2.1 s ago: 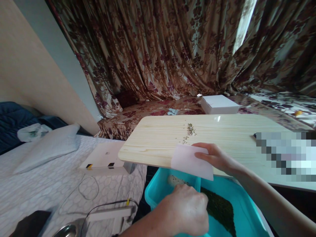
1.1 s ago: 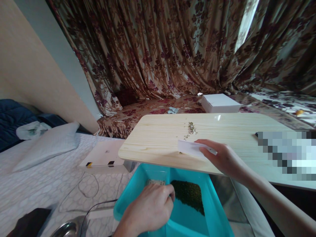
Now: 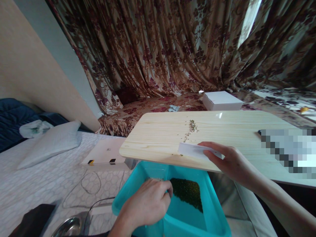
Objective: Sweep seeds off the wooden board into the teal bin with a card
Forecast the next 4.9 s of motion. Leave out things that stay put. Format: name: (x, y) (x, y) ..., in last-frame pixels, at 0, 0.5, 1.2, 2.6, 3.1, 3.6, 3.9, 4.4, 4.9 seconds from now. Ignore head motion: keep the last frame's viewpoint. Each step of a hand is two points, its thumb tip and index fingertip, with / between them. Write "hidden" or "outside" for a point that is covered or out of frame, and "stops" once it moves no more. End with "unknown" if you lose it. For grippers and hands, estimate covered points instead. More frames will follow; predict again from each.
white card: (197, 151) (191, 152) (221, 146) (206, 141) (199, 139) (198, 148) (200, 149) (195, 147) (189, 146)
teal divided bin: (170, 199) (163, 198) (193, 201) (194, 201) (175, 199) (173, 198) (172, 198) (169, 198) (165, 196)
left hand: (166, 193)/(172, 198) (160, 191)/(166, 196) (189, 198)/(190, 203) (189, 199)/(192, 204) (172, 195)/(176, 203) (170, 191)/(174, 198) (169, 190)/(173, 197) (166, 190)/(170, 197) (163, 188)/(168, 194)
right hand: (205, 150)/(196, 146) (198, 150)/(190, 146) (230, 136)/(225, 137) (216, 136)/(209, 133) (206, 137)/(200, 134) (206, 144)/(198, 143) (209, 147)/(201, 145) (202, 143)/(194, 141) (196, 142)/(188, 140)

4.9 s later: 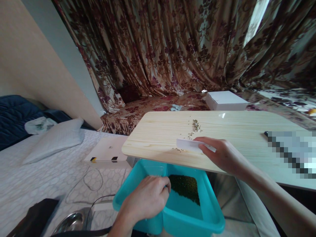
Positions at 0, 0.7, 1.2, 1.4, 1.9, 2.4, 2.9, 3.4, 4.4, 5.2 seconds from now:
white card: (193, 145) (188, 152) (187, 157) (189, 156) (197, 153) (196, 154) (193, 156) (207, 149) (198, 146) (197, 148)
teal divided bin: (168, 196) (164, 196) (160, 195) (159, 195) (162, 195) (162, 195) (161, 195) (172, 198) (178, 199) (176, 198)
left hand: (166, 188)/(171, 194) (162, 186)/(167, 193) (159, 186)/(163, 192) (157, 186)/(163, 191) (160, 186)/(165, 192) (160, 186)/(165, 192) (160, 186)/(165, 192) (169, 190)/(173, 197) (174, 191)/(178, 199) (173, 190)/(176, 198)
right hand: (201, 143)/(192, 140) (197, 148)/(188, 147) (194, 154)/(185, 152) (197, 154)/(188, 152) (206, 152)/(197, 149) (206, 154)/(196, 151) (203, 155)/(192, 153) (217, 150)/(208, 146) (207, 144)/(198, 141) (207, 146)/(198, 143)

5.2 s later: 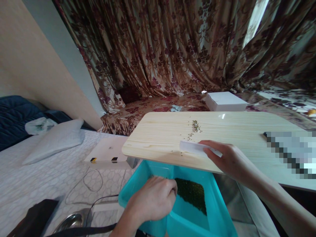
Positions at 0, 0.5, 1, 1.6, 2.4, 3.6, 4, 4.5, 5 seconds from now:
white card: (197, 149) (196, 152) (195, 163) (185, 155) (217, 147) (218, 147) (220, 148) (232, 175) (204, 133)
teal divided bin: (176, 199) (173, 199) (167, 197) (159, 195) (195, 200) (185, 201) (181, 198) (180, 198) (178, 197)
left hand: (173, 190)/(176, 199) (170, 189)/(174, 197) (165, 187)/(170, 195) (157, 185)/(162, 192) (191, 196)/(192, 199) (181, 194)/(185, 201) (177, 190)/(181, 196) (176, 190)/(181, 195) (174, 188)/(179, 195)
right hand: (206, 146)/(197, 144) (205, 151)/(196, 149) (205, 160)/(194, 159) (195, 153)/(184, 153) (228, 149)/(217, 143) (228, 147)/(217, 144) (231, 152)/(220, 146) (237, 175)/(221, 170) (212, 134)/(203, 132)

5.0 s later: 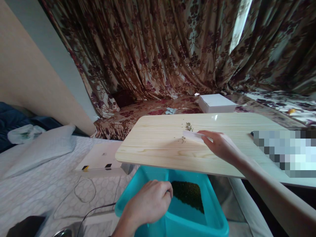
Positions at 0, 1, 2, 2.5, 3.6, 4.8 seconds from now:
white card: (195, 136) (196, 147) (196, 150) (197, 151) (200, 154) (201, 158)
right hand: (203, 136)/(195, 134) (204, 146)/(196, 145) (205, 149)/(196, 148) (206, 150)/(197, 149) (208, 152)/(199, 151) (209, 156)/(200, 155)

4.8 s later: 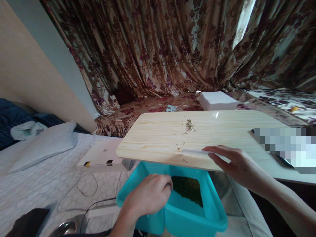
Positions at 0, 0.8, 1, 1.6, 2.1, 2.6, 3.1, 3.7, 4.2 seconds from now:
white card: (201, 154) (206, 173) (202, 150) (194, 147) (191, 150) (185, 148) (192, 154) (195, 162) (201, 148)
teal divided bin: (170, 197) (168, 197) (171, 197) (172, 198) (169, 197) (167, 197) (165, 196) (164, 196) (189, 199)
left hand: (168, 186)/(173, 192) (165, 186)/(170, 191) (168, 186)/(173, 193) (169, 187)/(174, 194) (167, 186)/(171, 193) (164, 185)/(169, 192) (163, 184)/(168, 191) (161, 185)/(166, 192) (184, 193)/(187, 200)
right hand: (210, 152)/(201, 151) (217, 172)/(204, 169) (212, 151)/(203, 149) (202, 144)/(194, 143) (199, 147)/(190, 145) (194, 146)/(185, 146) (201, 153)/(192, 152) (206, 162)/(194, 162) (210, 148)/(201, 146)

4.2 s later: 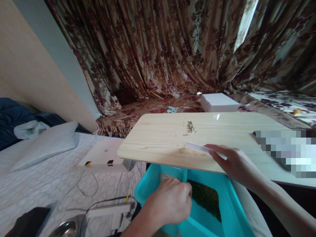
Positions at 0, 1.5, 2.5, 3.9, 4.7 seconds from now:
white card: (202, 149) (184, 165) (192, 124) (204, 143) (235, 151)
teal divided bin: (190, 201) (189, 201) hidden (198, 195) (204, 203)
scattered seeds: (190, 127) (190, 127) (191, 130) (195, 147) (200, 148)
right hand: (211, 150)/(203, 148) (196, 166)/(184, 166) (198, 126)/(194, 125) (221, 150)/(208, 146) (253, 159)/(239, 152)

